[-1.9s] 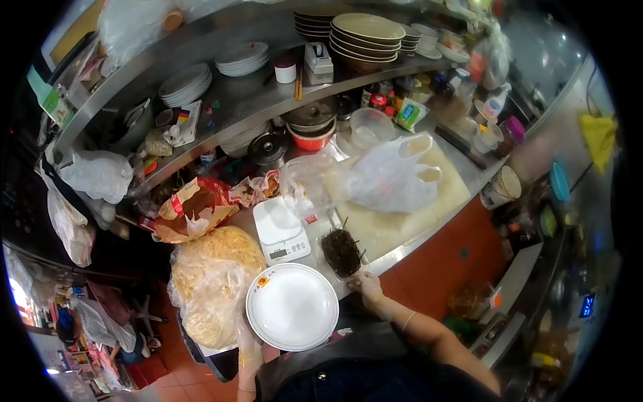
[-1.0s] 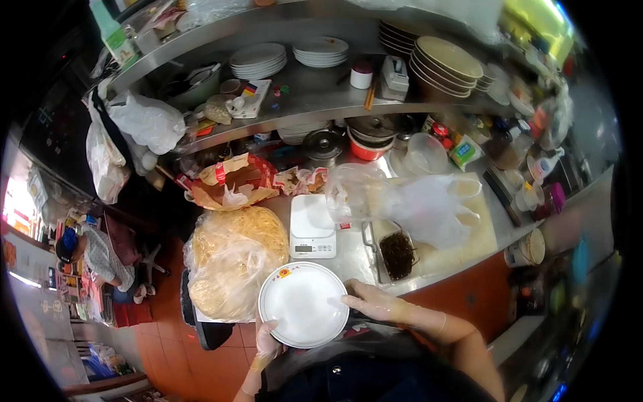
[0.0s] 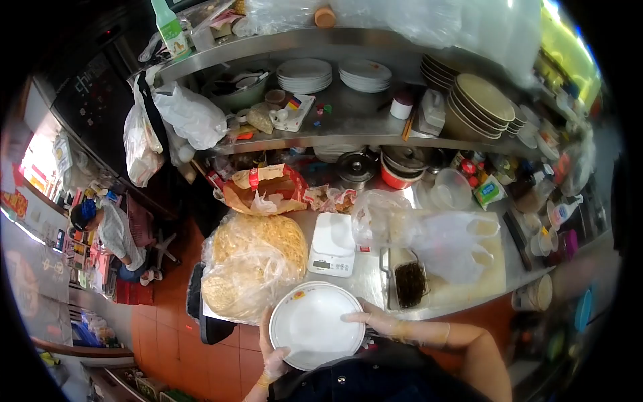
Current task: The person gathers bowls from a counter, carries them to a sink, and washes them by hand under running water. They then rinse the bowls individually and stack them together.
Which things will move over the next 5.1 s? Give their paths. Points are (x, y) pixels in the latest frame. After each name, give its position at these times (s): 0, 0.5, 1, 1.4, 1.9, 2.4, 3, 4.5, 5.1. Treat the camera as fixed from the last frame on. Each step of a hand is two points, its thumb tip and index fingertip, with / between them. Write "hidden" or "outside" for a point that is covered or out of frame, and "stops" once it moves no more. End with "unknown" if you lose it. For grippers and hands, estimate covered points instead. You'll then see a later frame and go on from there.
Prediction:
stack of white plates: (316, 326) (333, 297) (359, 132) (365, 73) (359, 69) (366, 67) stops
stack of white plates: hidden hidden (315, 309) (315, 309) (315, 309) (313, 313) (313, 313) (301, 69) (301, 69)
stack of white plates: hidden hidden hidden hidden hidden hidden hidden (318, 311) (333, 266)
left hand: (289, 351)/(271, 307) (296, 314)/(293, 275) (307, 140)/(305, 123) (286, 231)/(292, 214) (232, 317)/(243, 296) (288, 325)/(283, 312) (294, 336)/(284, 312) (293, 326)/(290, 312) (303, 288)/(306, 264)
right hand: (345, 317)/(344, 304) (367, 298)/(352, 284) (401, 151)/(374, 141) (384, 67)/(373, 72) (368, 51)/(366, 55) (333, 202)/(333, 206) (330, 298)/(330, 290) (337, 260)/(342, 264) (368, 266)/(363, 246)

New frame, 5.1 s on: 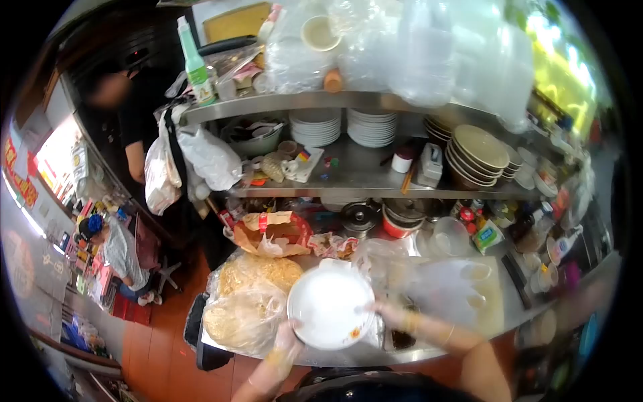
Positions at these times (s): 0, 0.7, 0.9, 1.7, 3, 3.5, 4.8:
stack of white plates: (331, 307) (357, 155) (357, 152) (357, 152) hidden hidden hidden
left hand: (301, 323)/(306, 303) (329, 151)/(340, 152) (357, 189)/(359, 187) (547, 356)/(547, 360) (589, 239)/(587, 240) (588, 210)/(588, 213) (572, 155)/(571, 157)
right hand: (362, 307)/(359, 290) (401, 150)/(389, 154) (397, 202)/(386, 195) (551, 389)/(550, 382) (603, 261)/(602, 258) (603, 226)/(601, 226) (587, 187)/(586, 188)

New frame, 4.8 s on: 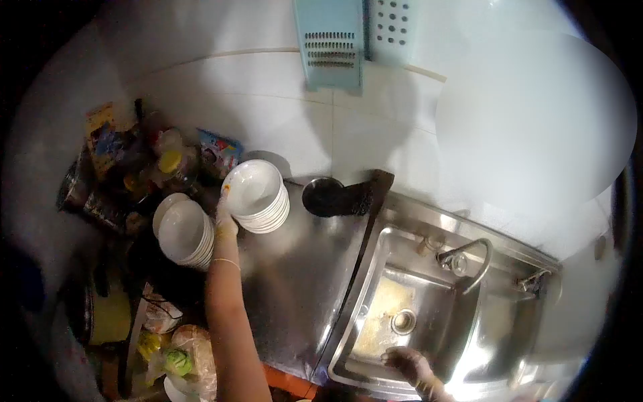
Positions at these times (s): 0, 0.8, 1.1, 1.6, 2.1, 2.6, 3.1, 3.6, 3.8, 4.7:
stack of white bowls: (256, 195) (279, 240) (304, 291) (345, 315) (530, 326) (578, 335) (572, 310) (502, 341) (496, 337) (491, 319)
left hand: (227, 191)/(233, 187) (252, 253)/(256, 245) (274, 303)/(275, 296) (310, 340)/(307, 318) (415, 384)/(422, 344) (536, 313)/(535, 254) (543, 333)/(542, 299) (494, 346)/(491, 347) (484, 335)/(480, 341) (484, 331)/(474, 327)
right hand: (399, 353)/(389, 352) (311, 231)/(319, 229) (337, 300)/(341, 276) (387, 334)/(386, 293) (560, 355)/(593, 311) unknown

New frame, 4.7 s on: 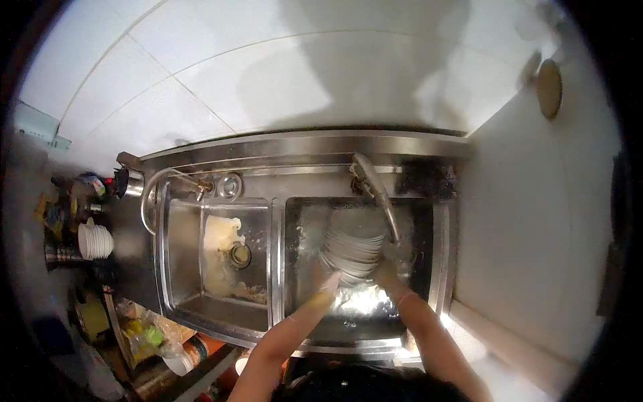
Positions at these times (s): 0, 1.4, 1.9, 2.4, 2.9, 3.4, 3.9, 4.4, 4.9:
white bowl with orange motif: hidden (332, 299) (314, 288) (270, 196) (268, 195) (268, 195) (268, 195) (268, 195) hidden
white bowl with orange motif: hidden hidden hidden hidden hidden (314, 270) (322, 290) (325, 290) (263, 215)
left hand: (338, 270)/(326, 262) (319, 318)/(315, 295) (292, 306)/(288, 282) (267, 226)/(259, 214) (323, 243)/(313, 231) (317, 283)/(297, 260) (315, 305)/(316, 291) (315, 299)/(306, 279) (248, 234)/(240, 216)
right hand: (372, 262)/(371, 255) (346, 289)/(346, 283) (341, 308)/(342, 298) (339, 295)/(341, 291) (347, 275)/(352, 268) (332, 282)/(332, 279) (321, 304)/(318, 296) (321, 310)/(317, 305) (340, 294)/(344, 289)

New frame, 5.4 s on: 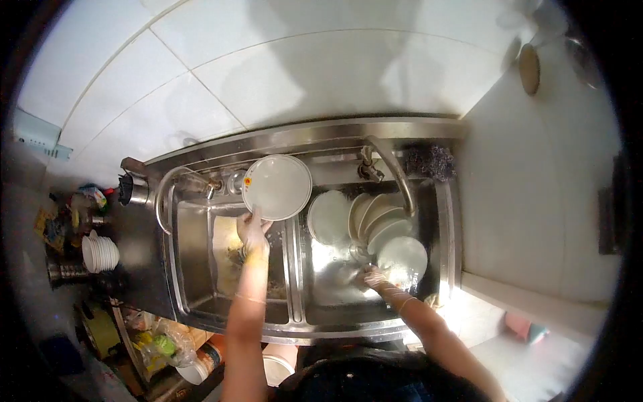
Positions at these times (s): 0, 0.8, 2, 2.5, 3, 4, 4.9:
white bowl with orange motif: (332, 217) (333, 220) (289, 220) (272, 187) (276, 186) (276, 186) hidden
white bowl with orange motif: hidden hidden hidden (328, 230) (328, 229) (326, 257) (276, 184)
left hand: (257, 209)/(254, 211) (320, 240)/(321, 237) (267, 243)/(255, 227) (255, 207)/(247, 203) (322, 243)/(321, 242) (306, 274)/(303, 253) (329, 261)/(330, 261)
right hand: (358, 277)/(357, 275) (365, 258)/(361, 257) (356, 272)/(361, 268) (357, 278)/(359, 275) (359, 257)/(357, 254) (366, 275)/(368, 266) (378, 286)/(378, 278)

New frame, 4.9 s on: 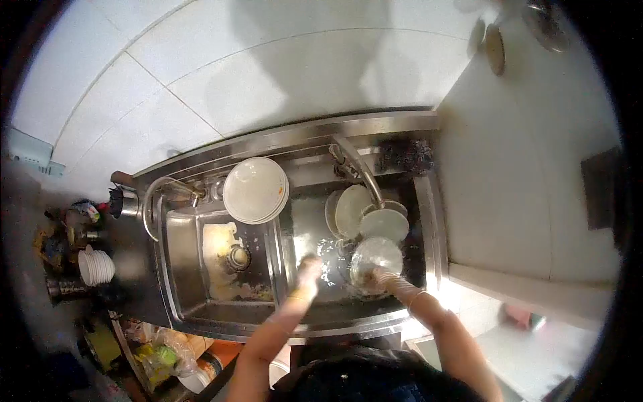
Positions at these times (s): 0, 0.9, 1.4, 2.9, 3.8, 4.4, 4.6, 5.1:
white bowl with orange motif: (376, 263) (367, 259) (287, 223) (254, 188) hidden hidden hidden hidden
white bowl with orange motif: hidden (393, 237) (389, 246) (354, 269) (241, 193) (255, 188) stops
white bowl with orange motif: hidden hidden hidden hidden (318, 272) (332, 276) (335, 271) (336, 268)
left hand: (311, 259)/(313, 260) (346, 265)/(341, 251) (264, 243)/(251, 227) (336, 273)/(327, 262) (219, 217)/(216, 206) (307, 269)/(286, 260) (312, 268)/(302, 264) (317, 280)/(309, 273)
right hand: (365, 282)/(365, 275) (389, 251)/(391, 250) (374, 260)/(376, 250) (351, 287)/(351, 282) (351, 265)/(350, 259) (331, 267)/(333, 264) (323, 263)/(327, 257) (344, 265)/(349, 261)

